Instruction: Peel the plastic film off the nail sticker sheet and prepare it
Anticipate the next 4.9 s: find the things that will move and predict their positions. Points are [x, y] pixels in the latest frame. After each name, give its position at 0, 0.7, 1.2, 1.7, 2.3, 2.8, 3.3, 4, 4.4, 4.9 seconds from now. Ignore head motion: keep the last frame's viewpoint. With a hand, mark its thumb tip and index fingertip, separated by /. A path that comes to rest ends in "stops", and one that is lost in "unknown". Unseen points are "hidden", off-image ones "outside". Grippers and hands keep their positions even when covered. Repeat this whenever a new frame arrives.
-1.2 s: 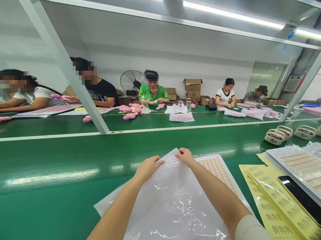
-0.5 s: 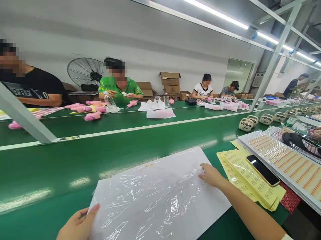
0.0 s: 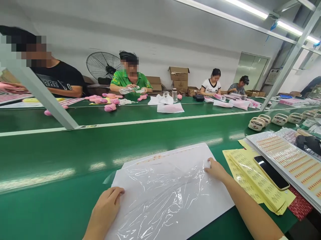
white backing sheet with clear plastic film: [168, 197] [168, 196] [169, 196] [167, 194] [164, 197] [164, 202] [163, 202] [162, 199] [166, 196] [166, 191]
left hand: [117, 194]/[124, 194] [129, 191]/[130, 184] [129, 195]/[133, 187] [125, 195]/[123, 186] [152, 180]/[151, 170] [153, 181]/[151, 169] unknown
right hand: [206, 169]/[207, 162] [212, 178]/[204, 156] [203, 153]/[204, 153] [204, 153]/[206, 151] [205, 192]/[204, 175] [211, 220]/[203, 207] [213, 212]/[211, 216] [182, 189]/[181, 175] [197, 154]/[198, 152] [202, 148]/[203, 146]

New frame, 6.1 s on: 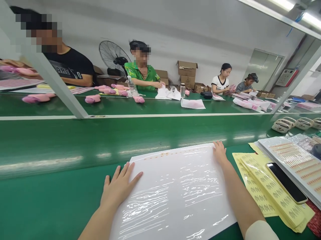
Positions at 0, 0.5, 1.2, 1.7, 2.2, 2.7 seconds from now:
white backing sheet with clear plastic film: [173, 195] [171, 195] [191, 193] [183, 194] [191, 194] [192, 191]
left hand: [139, 172]/[132, 165] [119, 178]/[116, 175] [170, 200]/[171, 181] [159, 190]/[149, 181] [184, 189]/[174, 169] [172, 182]/[165, 173]
right hand: [215, 147]/[212, 142] [163, 188]/[165, 172] [183, 164]/[175, 161] [166, 182]/[163, 185] [178, 171]/[175, 172] [187, 181]/[191, 168]

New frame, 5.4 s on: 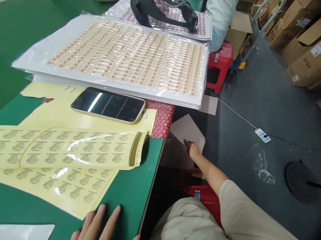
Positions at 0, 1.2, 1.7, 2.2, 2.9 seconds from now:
white backing sheet with clear plastic film: [185, 139] [192, 150] hidden hidden hidden
stack of yellow label sheets: [75, 148] [75, 148] [75, 148] [119, 124] [127, 118]
right hand: [184, 149]/[184, 146] [186, 164]/[186, 161] [150, 184]/[146, 178] [114, 137]/[102, 110] [111, 117]/[115, 92]

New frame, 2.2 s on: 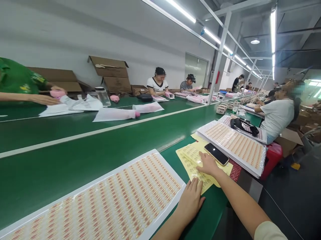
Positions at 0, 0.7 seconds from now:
left hand: [201, 196]/[203, 182] [193, 186]/[193, 193]
right hand: [197, 167]/[199, 152] [202, 157]/[207, 147]

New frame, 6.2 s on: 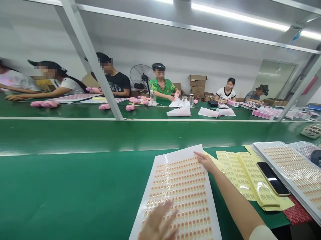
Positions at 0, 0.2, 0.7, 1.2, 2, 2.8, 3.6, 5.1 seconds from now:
orange nail sticker sheet: [177, 197] [175, 192] [177, 193] [170, 201] [177, 207] [176, 209] stops
left hand: [169, 227]/[175, 212] [147, 167]/[142, 160] [151, 171]/[153, 161] [136, 183]/[140, 179] [183, 184]/[182, 186] [191, 178]/[188, 185] [182, 180]/[183, 179] [173, 179]/[170, 182]
right hand: [194, 158]/[193, 152] [201, 161]/[197, 156] [209, 172]/[203, 160] [208, 178]/[205, 179] [203, 180]/[203, 181] [193, 179]/[190, 180] [197, 175]/[203, 180] [201, 168]/[210, 175]

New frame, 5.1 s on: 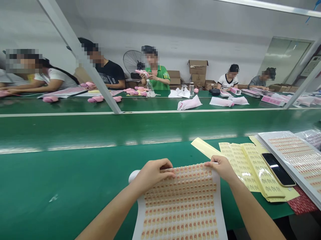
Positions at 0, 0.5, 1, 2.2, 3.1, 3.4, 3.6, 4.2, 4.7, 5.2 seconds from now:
orange nail sticker sheet: [180, 203] [181, 204] [182, 203] [184, 204] [190, 199] [192, 199] [192, 198] [193, 195] [192, 196] [188, 193]
left hand: [175, 173]/[172, 176] [176, 173]/[172, 182] [167, 174]/[152, 182] [163, 170]/[164, 178] [158, 171]/[152, 184] [168, 172]/[170, 168] [173, 167]/[175, 172] [170, 168]/[165, 172] [161, 160]/[160, 166] [162, 166]/[160, 172]
right hand: [204, 162]/[213, 168] [203, 163]/[212, 169] [207, 161]/[216, 167] [206, 161]/[215, 165] [208, 156]/[212, 159] [207, 157]/[210, 159] [208, 158]/[213, 161] [213, 152]/[220, 156] [218, 146]/[222, 153] [209, 149]/[214, 155]

